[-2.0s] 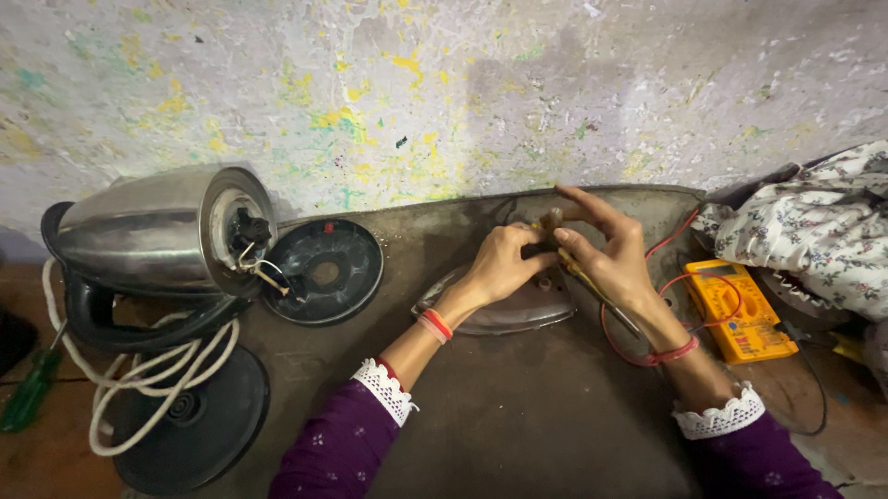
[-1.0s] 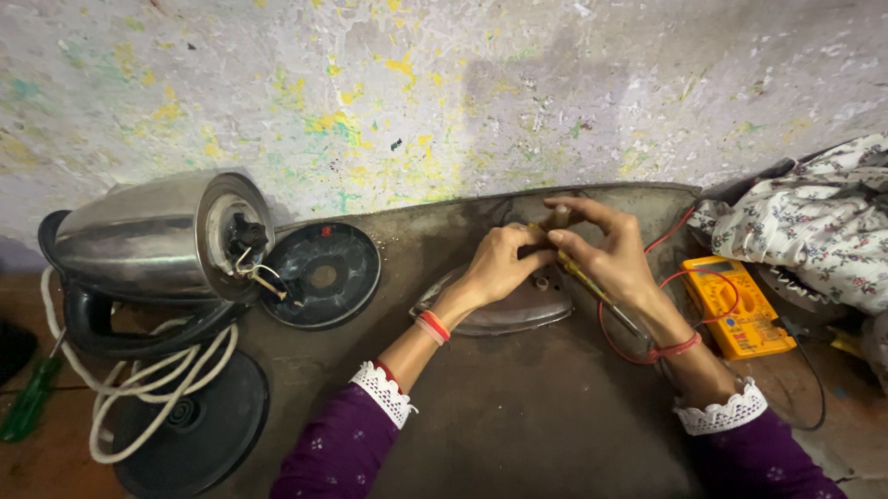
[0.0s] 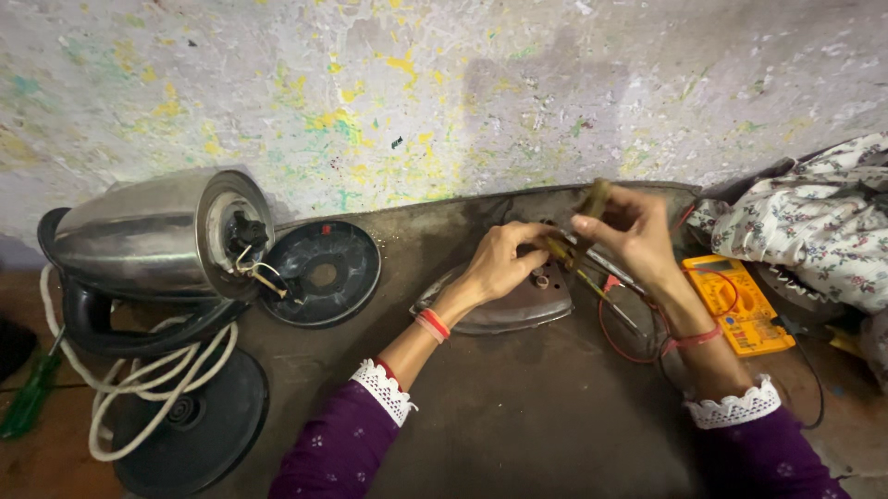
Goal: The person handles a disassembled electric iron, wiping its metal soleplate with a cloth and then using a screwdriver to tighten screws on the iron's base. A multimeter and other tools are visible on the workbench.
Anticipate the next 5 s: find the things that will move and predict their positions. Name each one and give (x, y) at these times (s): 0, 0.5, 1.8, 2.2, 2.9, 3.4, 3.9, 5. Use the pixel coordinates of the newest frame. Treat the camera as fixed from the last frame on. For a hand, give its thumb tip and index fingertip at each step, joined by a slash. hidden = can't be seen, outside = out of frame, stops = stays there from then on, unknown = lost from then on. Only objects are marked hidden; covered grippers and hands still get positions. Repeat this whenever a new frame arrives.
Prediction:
screwdriver with olive-brown handle: (588, 215) (576, 222) (563, 240) (563, 236) (570, 233) (568, 235) (566, 230) (573, 234)
left hand: (545, 255)/(555, 232) (542, 258)/(554, 232) (559, 319)/(555, 256) (550, 320)/(556, 258) (546, 323)/(550, 268) (548, 321)/(547, 272) (549, 319)/(542, 276) (549, 320)/(555, 266)
right hand: (578, 223)/(578, 208) (563, 236)/(566, 222) (556, 263)/(558, 241) (555, 256)/(558, 236) (560, 252)/(570, 229) (559, 256)/(565, 235) (555, 251)/(549, 199) (561, 243)/(570, 217)

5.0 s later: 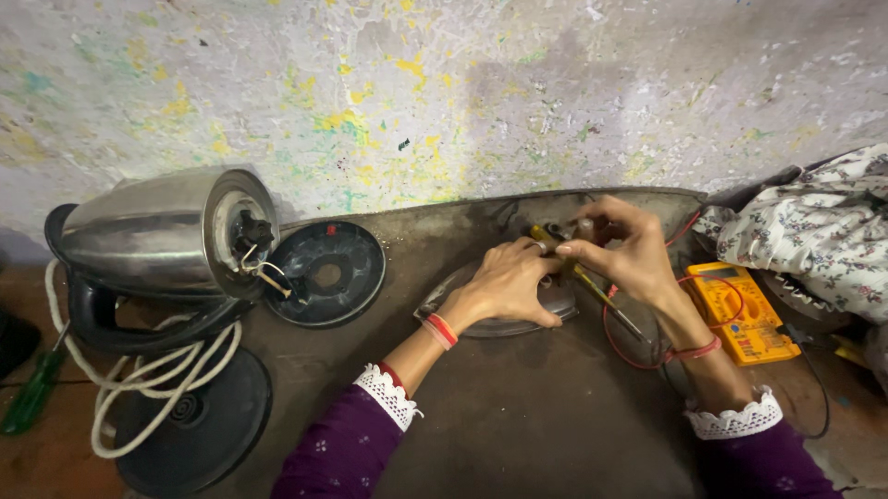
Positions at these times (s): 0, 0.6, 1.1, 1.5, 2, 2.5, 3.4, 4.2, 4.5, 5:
left hand: (554, 324)/(560, 270) (560, 315)/(567, 252) (559, 317)/(567, 258) (559, 316)/(562, 261) (560, 316)/(565, 262) (561, 312)/(566, 261) (559, 269)/(563, 251) (558, 268)/(563, 254) (560, 268)/(563, 252) (556, 274)/(560, 255)
right hand: (567, 247)/(575, 221) (600, 212)/(596, 206) (601, 210)/(596, 203) (601, 211)/(596, 204) (594, 216)/(588, 193) (591, 217)/(587, 187) (595, 213)/(598, 185) (599, 213)/(592, 187) (600, 211)/(595, 186) (581, 227)/(590, 193)

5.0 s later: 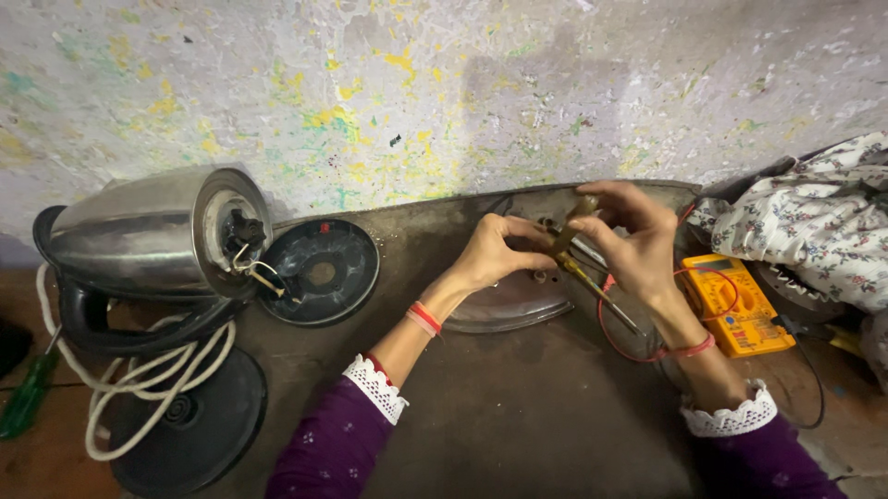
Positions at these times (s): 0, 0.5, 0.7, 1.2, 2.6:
right hand: (574, 219)/(582, 184) (564, 223)/(576, 171) (563, 225)/(569, 176) (557, 230)/(579, 178) (565, 220)/(576, 183)

